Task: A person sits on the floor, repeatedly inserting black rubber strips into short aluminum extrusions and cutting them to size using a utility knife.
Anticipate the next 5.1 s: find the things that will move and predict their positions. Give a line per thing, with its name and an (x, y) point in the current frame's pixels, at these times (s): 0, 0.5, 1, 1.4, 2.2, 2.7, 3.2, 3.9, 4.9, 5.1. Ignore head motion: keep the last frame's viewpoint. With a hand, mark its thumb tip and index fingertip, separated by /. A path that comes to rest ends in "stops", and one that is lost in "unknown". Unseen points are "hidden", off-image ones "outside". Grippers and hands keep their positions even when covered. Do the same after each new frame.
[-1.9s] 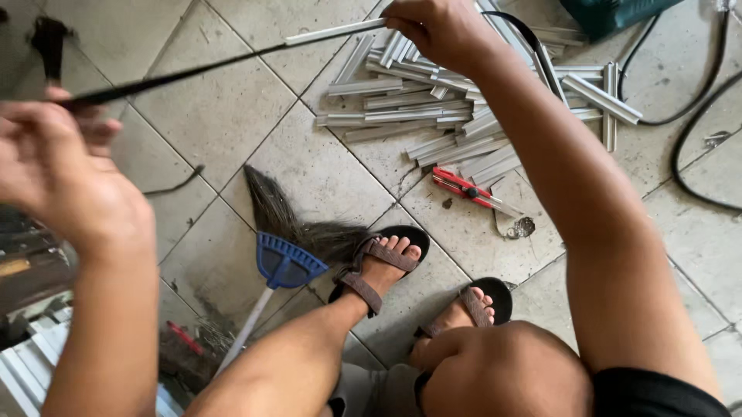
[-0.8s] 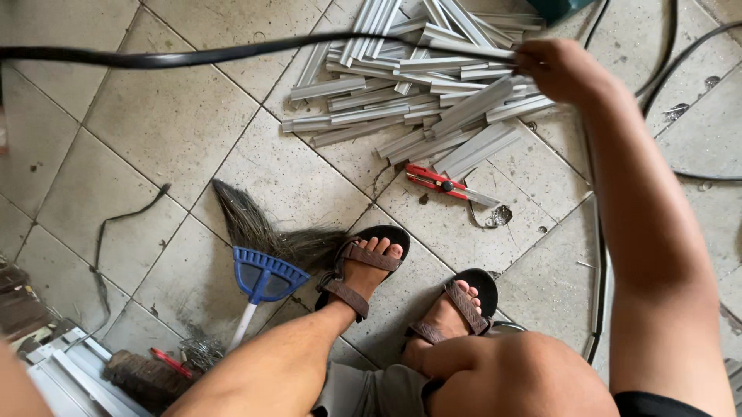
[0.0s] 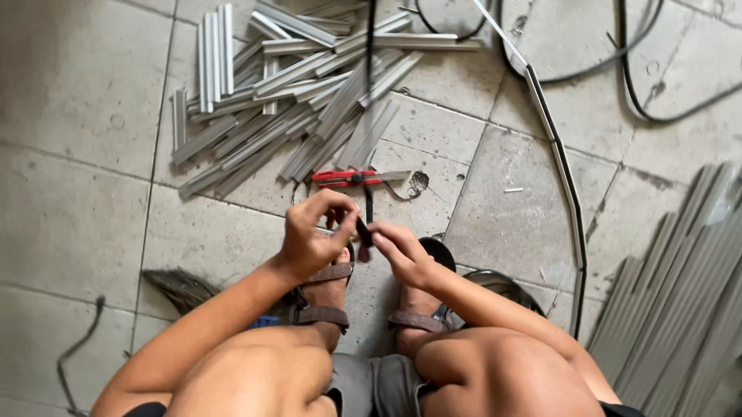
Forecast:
black rubber strip: (366, 226) (536, 157) (451, 183) (453, 193) (453, 195) (450, 196) (450, 193) (449, 192) stops
short aluminum extrusion: (418, 85) (546, 179) (396, 101) stops
short aluminum extrusion: hidden hidden (325, 138) (297, 180) (318, 162) (300, 193) (298, 193) (293, 190) (308, 188) (328, 158)
left hand: (357, 211)/(353, 211) (327, 137)/(318, 115) (313, 160)/(315, 159) (327, 187)/(318, 193) (326, 189)/(314, 166) (343, 218)/(333, 183) (323, 185)/(331, 181) (312, 181)/(328, 184) (329, 185)/(352, 192) (333, 187)/(298, 152)
right hand: (373, 235)/(353, 243) (608, 216)/(594, 202) (389, 212)/(379, 215) (382, 214)/(373, 220) (377, 216)/(370, 221) (363, 214)/(361, 220) (372, 208)/(370, 216) (372, 211)/(372, 218) (365, 208)/(348, 204) (370, 197)/(355, 188)

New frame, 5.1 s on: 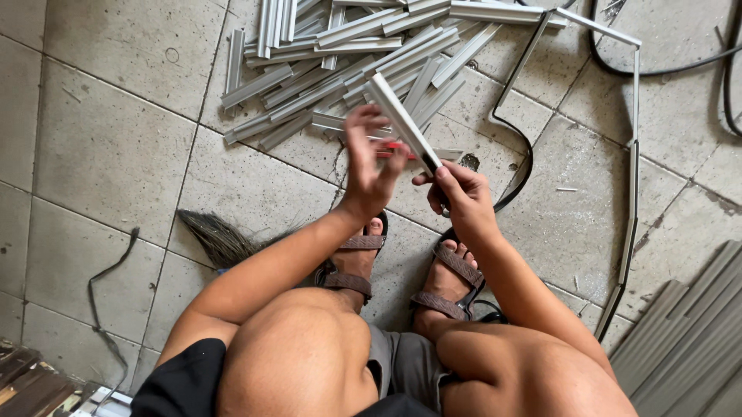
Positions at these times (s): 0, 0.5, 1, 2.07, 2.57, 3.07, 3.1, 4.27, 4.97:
black rubber strip: (526, 176) (525, 172) (521, 173) (210, 142) (204, 140) (182, 156) (182, 155) (191, 132) (281, 132)
short aluminum extrusion: (403, 122) (414, 104) (393, 111) (381, 130) (388, 131) (374, 143) (373, 142) (404, 103) (405, 109)
left hand: (410, 151)/(376, 109) (427, 161)/(427, 150) (376, 93)/(369, 98) unknown
right hand: (438, 170)/(423, 159) (434, 171)/(426, 152) (418, 163)/(405, 157) (430, 126)/(426, 132) (434, 126)/(429, 134) (410, 145)/(419, 145) (411, 145)/(419, 145) (440, 106)/(434, 99) (436, 124)/(432, 77)

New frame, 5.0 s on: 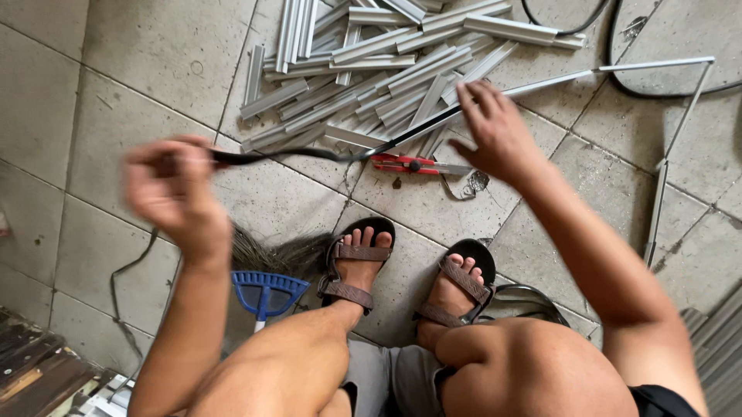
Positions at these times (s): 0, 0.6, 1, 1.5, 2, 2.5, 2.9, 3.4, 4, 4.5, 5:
black rubber strip: (296, 152) (440, 217) (508, 229) (537, 199) (533, 195) (531, 195) (532, 199) (515, 197) (378, 132) (326, 151) (305, 196)
short aluminum extrusion: (417, 130) (480, 136) stops
short aluminum extrusion: (359, 139) (381, 152) (392, 172) (406, 204) (398, 200) (395, 203) (407, 197) (423, 128) (378, 123) (323, 147) (316, 192)
left hand: (198, 150)/(191, 157) (378, 158)/(377, 135) (392, 177)/(390, 174) (403, 205)/(406, 206) (409, 210)/(405, 213) (408, 214)/(404, 217) (425, 215)/(421, 217) (438, 181)/(439, 164) (348, 90)/(342, 103) (236, 110)/(233, 120) (213, 196)/(221, 187)
right hand: (448, 144)/(445, 99) (491, 236)/(468, 246) (494, 223)/(488, 217) (463, 210)/(459, 218) (467, 210)/(464, 222) (460, 215)/(457, 221) (452, 216)/(439, 209) (452, 180)/(443, 165) (419, 170)/(402, 178) (373, 169)/(366, 180) (363, 184)/(365, 195)

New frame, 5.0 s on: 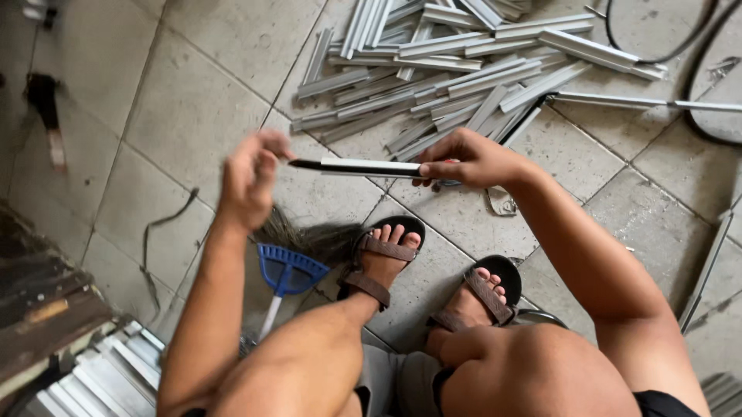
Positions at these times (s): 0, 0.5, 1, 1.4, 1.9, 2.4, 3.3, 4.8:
black rubber strip: (359, 170) (365, 191) (303, 194) (312, 188) (339, 165) (361, 170) (443, 197) (375, 217)
short aluminum extrusion: (371, 168) (381, 190) (365, 193) (398, 189) (441, 169) (407, 191) (416, 208) (424, 201)
left hand: (277, 150)/(282, 144) (328, 185)/(321, 223) (246, 182)/(249, 234) (220, 179)/(232, 231) (280, 172)/(286, 212) (364, 183)/(335, 130) (407, 223)/(403, 237) (354, 228)/(338, 255)
right hand: (420, 170)/(418, 182) (400, 187)/(413, 209) (386, 190)/(397, 210) (415, 188)/(418, 206) (459, 170)/(452, 173) (430, 188)/(428, 184) (463, 187)/(476, 185) (444, 191)/(452, 204)

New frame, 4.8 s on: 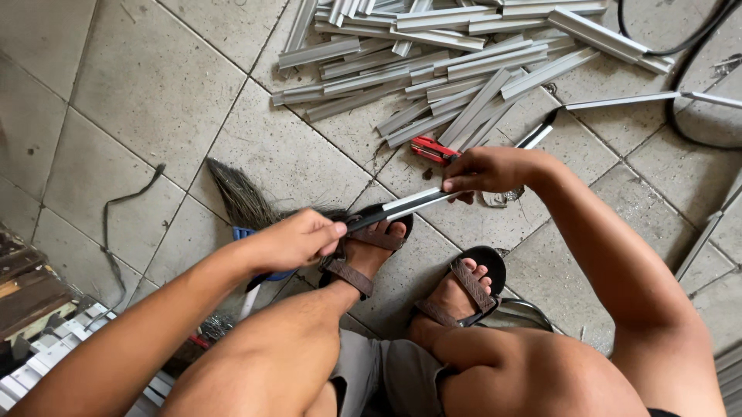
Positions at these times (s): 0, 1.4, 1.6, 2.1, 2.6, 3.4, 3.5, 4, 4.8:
black rubber strip: (365, 218) (432, 186) (465, 224) (501, 239) (445, 215) (470, 210) (471, 209) (478, 207) (473, 214)
short aluminum extrusion: (417, 202) (472, 177) (514, 194) stops
short aluminum extrusion: (402, 118) (402, 118) (402, 118) (404, 118) (407, 152) (428, 165) (429, 167) (437, 172) (437, 174)
left hand: (343, 230)/(327, 259) (385, 220)/(394, 217) (420, 222)/(424, 223) (403, 148)/(403, 140) (418, 205)/(421, 177) (438, 167)/(458, 174) (439, 170)/(459, 175) (446, 175)/(466, 182) (453, 182)/(479, 196)
right hand: (439, 191)/(447, 204) (460, 172)/(455, 162) (429, 229)/(415, 217) (532, 224)/(520, 224) (460, 221)/(457, 217) (485, 213)/(480, 217) (487, 211)/(482, 215) (495, 209)/(486, 214) (486, 218)/(480, 236)

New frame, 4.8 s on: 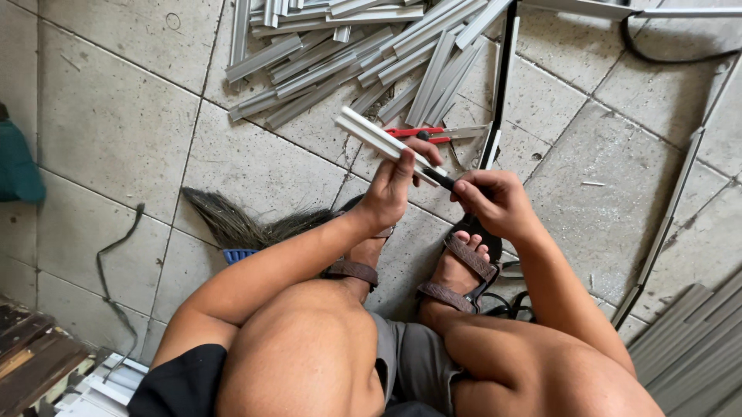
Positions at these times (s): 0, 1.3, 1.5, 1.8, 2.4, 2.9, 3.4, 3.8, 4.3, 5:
black rubber strip: (443, 181) (408, 130) (377, 128) (383, 130) (437, 206) (443, 207) (451, 215) (436, 208) (435, 203) (421, 221)
short aluminum extrusion: (388, 145) (394, 109) (376, 130) (382, 131) (417, 212) (417, 214) (426, 221) (417, 212) (417, 208) (402, 239)
red utility knife: (420, 136) (420, 136) (420, 136) (420, 136) (420, 136) (420, 136) (420, 136) (420, 136) (420, 136) (406, 128)
left hand: (411, 151)/(442, 160) (381, 93)/(374, 101) (326, 63)/(320, 67) (319, 89)/(307, 67) (424, 210)/(418, 228) (435, 212)/(420, 233) (441, 216)/(424, 241) (424, 212)/(416, 242) (420, 209)/(418, 239) (415, 248)/(430, 197)
right hand: (457, 182)/(456, 201) (424, 157)/(418, 147) (416, 166)/(409, 157) (436, 152)/(431, 145) (454, 202)/(437, 192) (466, 197)/(440, 191) (479, 200)/(453, 204) (462, 211)/(442, 190) (458, 212)/(438, 180) (412, 139)/(412, 123)

